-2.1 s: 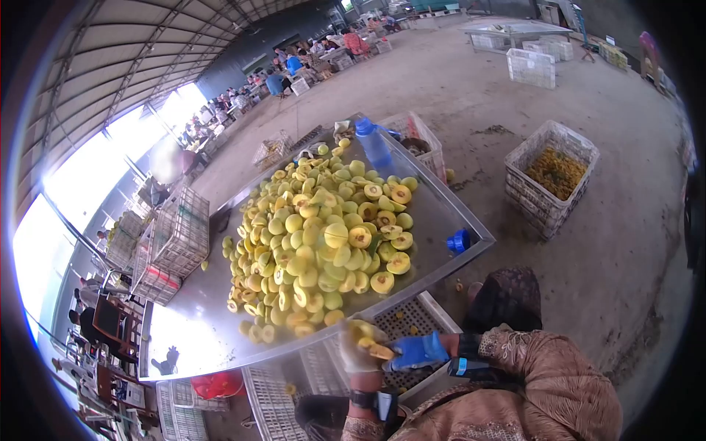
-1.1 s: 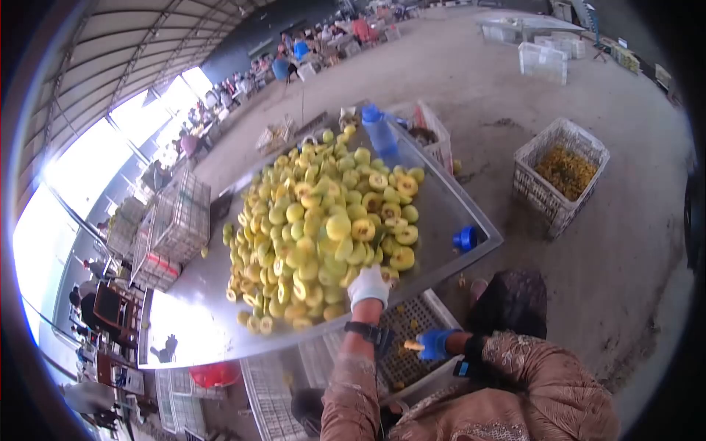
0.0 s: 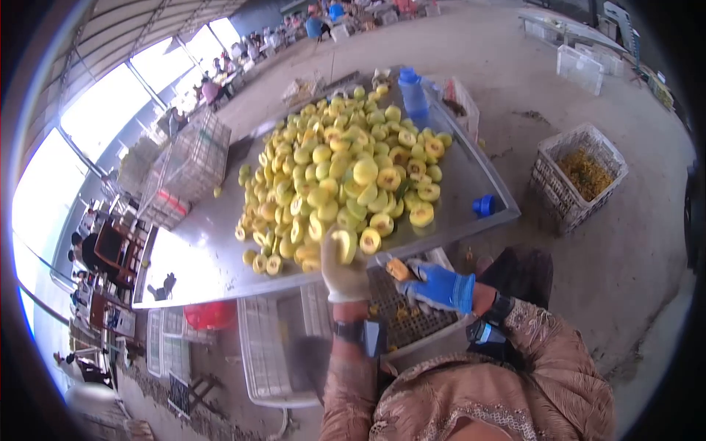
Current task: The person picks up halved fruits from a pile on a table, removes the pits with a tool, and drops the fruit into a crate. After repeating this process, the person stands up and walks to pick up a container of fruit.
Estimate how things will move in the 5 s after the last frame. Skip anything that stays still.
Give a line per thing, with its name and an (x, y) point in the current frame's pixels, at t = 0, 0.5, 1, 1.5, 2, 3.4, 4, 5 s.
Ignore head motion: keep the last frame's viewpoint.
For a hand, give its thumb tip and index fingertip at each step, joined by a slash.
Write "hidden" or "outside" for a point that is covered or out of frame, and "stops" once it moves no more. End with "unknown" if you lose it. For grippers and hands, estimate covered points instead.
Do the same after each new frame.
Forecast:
wooden-handled pitting tool: (397, 269) (387, 277) (389, 287) (399, 289) (400, 292) (403, 300) (393, 296) (404, 300)
yellow peach half: (344, 245) (363, 268) (375, 271) (391, 276) (392, 279) (397, 289) (351, 286) (286, 301)
yellow peach half: (312, 265) (312, 265) (312, 265) (312, 265) (312, 265) (312, 265) (312, 265) (303, 252)
left hand: (329, 240)/(338, 230) (334, 258)/(355, 249) (352, 262)/(366, 255) (384, 252)/(390, 255) (380, 258)/(386, 259) (390, 265)/(396, 266) (332, 268)/(344, 268) (326, 264)/(306, 256)
right hand: (400, 288)/(398, 278) (386, 294)/(388, 280) (387, 304)/(387, 299) (399, 303)/(404, 315) (402, 304)/(409, 318) (409, 308)/(408, 323) (397, 313)/(399, 305) (406, 313)/(412, 311)

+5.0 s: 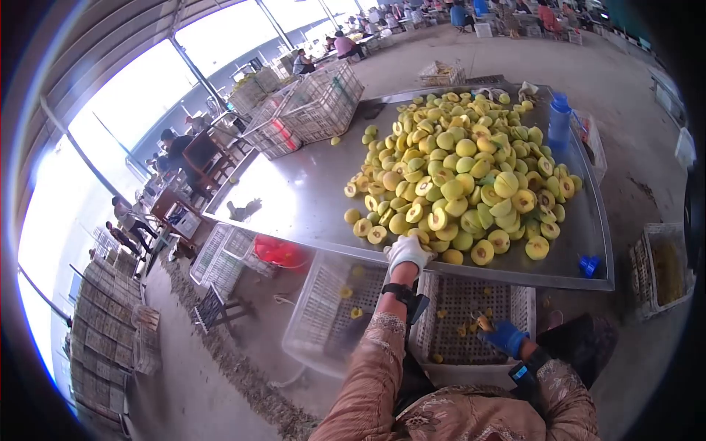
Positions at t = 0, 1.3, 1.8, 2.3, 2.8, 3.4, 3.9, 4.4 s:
yellow peach half: (417, 237) (463, 294) (476, 300) (484, 300) (488, 292) stops
left hand: (435, 258)/(417, 241) (447, 274)/(467, 275) (468, 282)/(480, 285) (480, 278)/(485, 283) (486, 268)/(488, 274) (492, 271)/(497, 278) (495, 278)/(499, 284) (487, 272)/(493, 278)
right hand: (481, 336)/(485, 336) (471, 325)/(472, 321) (480, 335)/(475, 332) (481, 329)/(483, 338) (491, 319)/(486, 329) (498, 319)/(489, 334) (495, 321)/(487, 334) (489, 326)/(485, 332)

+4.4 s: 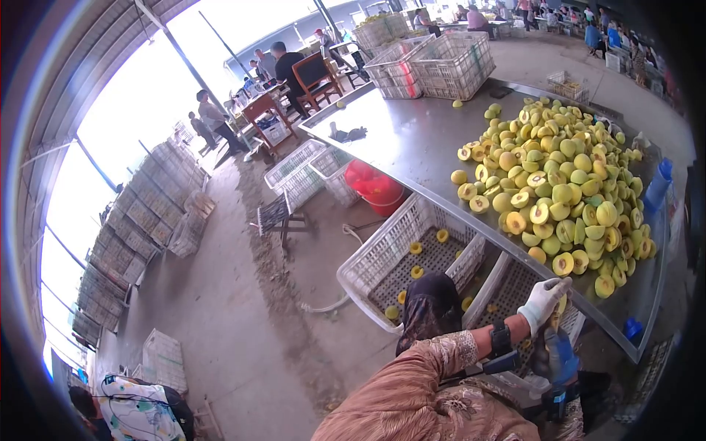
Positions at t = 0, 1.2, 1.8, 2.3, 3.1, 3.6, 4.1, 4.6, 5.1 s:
wooden-handled pitting tool: (555, 323) (540, 315) (539, 318) (538, 333) (544, 306) (550, 325) (553, 322) (546, 309) (538, 311)
yellow peach half: (561, 302) (507, 291) (509, 290) (493, 270) (489, 300) (426, 269) stops
yellow peach half: (515, 223) (515, 223) (515, 223) (515, 223) (515, 223) (516, 219) (516, 215) (528, 266) (528, 292)
left hand: (569, 280)/(569, 290) (534, 268)/(545, 283) (540, 266)/(551, 282) (522, 250)/(537, 261) (525, 268)/(529, 280) (512, 227)/(515, 201) (522, 216)/(512, 211) (531, 253)/(532, 251) (529, 269)/(539, 276)
right hand: (551, 330)/(544, 335) (531, 323)/(538, 319) (531, 332)/(535, 331) (533, 348)/(539, 344) (539, 314)/(546, 304) (541, 338)/(551, 324) (546, 334)/(548, 327) (539, 321)/(539, 312) (530, 322)/(538, 317)

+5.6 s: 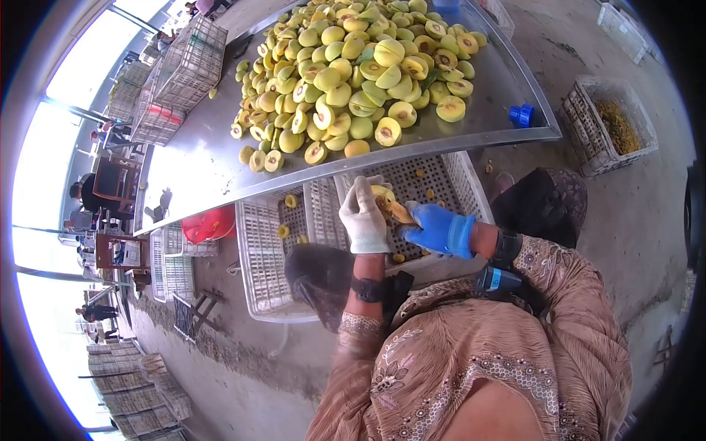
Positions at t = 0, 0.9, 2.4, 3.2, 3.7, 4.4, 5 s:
wooden-handled pitting tool: (400, 213) (416, 203) (401, 199) (408, 207) (413, 205) (397, 203) (410, 218)
yellow peach half: (316, 153) (316, 153) (376, 190) (391, 191) (395, 190) (379, 183) hidden
left hand: (360, 179)/(379, 182) (290, 175)/(264, 167) (348, 177)/(371, 167) (368, 166)/(391, 172) (386, 161)/(400, 174) (349, 169)/(375, 168) (335, 154)/(313, 155)
right hand: (399, 231)/(402, 218) (416, 215)/(421, 221) (397, 221)/(398, 211) (404, 229)/(404, 217) (415, 226)/(410, 229) (406, 219)/(410, 234) (413, 235)/(423, 235)

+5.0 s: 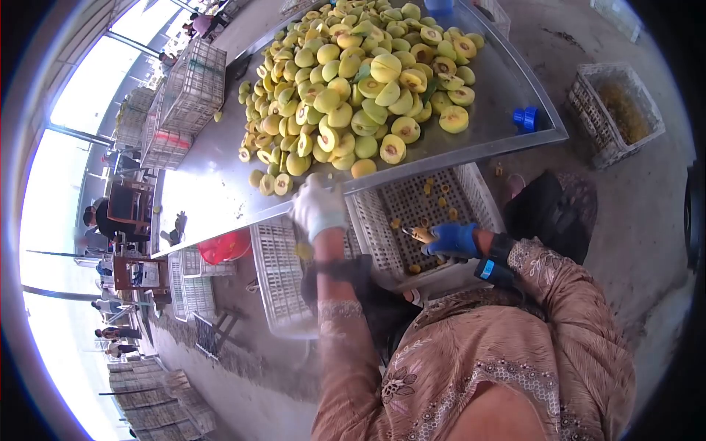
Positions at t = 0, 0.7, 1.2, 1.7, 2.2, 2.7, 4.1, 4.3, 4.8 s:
wooden-handled pitting tool: (420, 235) (429, 217) (439, 215) (444, 202) (447, 201) (433, 176) (395, 222) (397, 235) (400, 235)
yellow peach half: hidden hidden hidden hidden (363, 152) (407, 189) (375, 216) (381, 215) (373, 228)
left hand: (340, 178)/(319, 180) (377, 165)/(346, 161) (373, 162)/(341, 158) (370, 163)/(353, 154) (388, 159)/(367, 149) (403, 177)/(390, 169) (349, 206)/(359, 196) (354, 205)/(358, 197) (340, 216)/(362, 205)
right hand: (424, 252)/(434, 250) (431, 233)/(437, 238) (437, 233)/(444, 237) (443, 223)/(446, 225) (446, 215)/(448, 219) (421, 196)/(421, 190) (391, 245)/(395, 234) (389, 258)/(388, 244) (396, 263)/(399, 247)

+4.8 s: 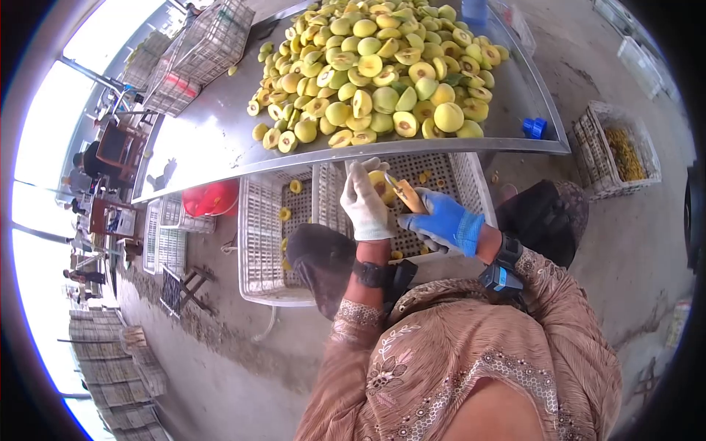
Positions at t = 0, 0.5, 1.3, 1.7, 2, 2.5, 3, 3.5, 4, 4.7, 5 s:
wooden-handled pitting tool: (408, 196) (410, 200) (412, 208) (415, 202) (431, 178) (427, 191) (422, 203) (427, 200) (429, 188) (434, 208) (434, 192)
yellow peach half: (382, 186) (387, 188) (392, 188) (394, 185) (395, 186) (393, 184) (406, 185) (417, 180) (365, 171) hidden hidden
left hand: (353, 166)/(374, 163) (361, 165)/(379, 164) (369, 165)/(390, 171) (375, 159)/(396, 162) (375, 163)/(389, 161) (371, 162)/(389, 159) (386, 162)/(399, 165) (408, 152)/(418, 159) (342, 148)/(358, 152) (339, 135)/(332, 134) (338, 124)/(319, 122)
right hand: (401, 222)/(403, 210) (404, 223)/(409, 208) (409, 230)/(404, 208) (412, 223)/(406, 198) (419, 202)/(420, 179) (418, 214)/(418, 195) (415, 224)/(412, 204) (423, 225)/(420, 220) (432, 208)/(438, 219) (438, 224)/(443, 227) (431, 208)/(434, 209)

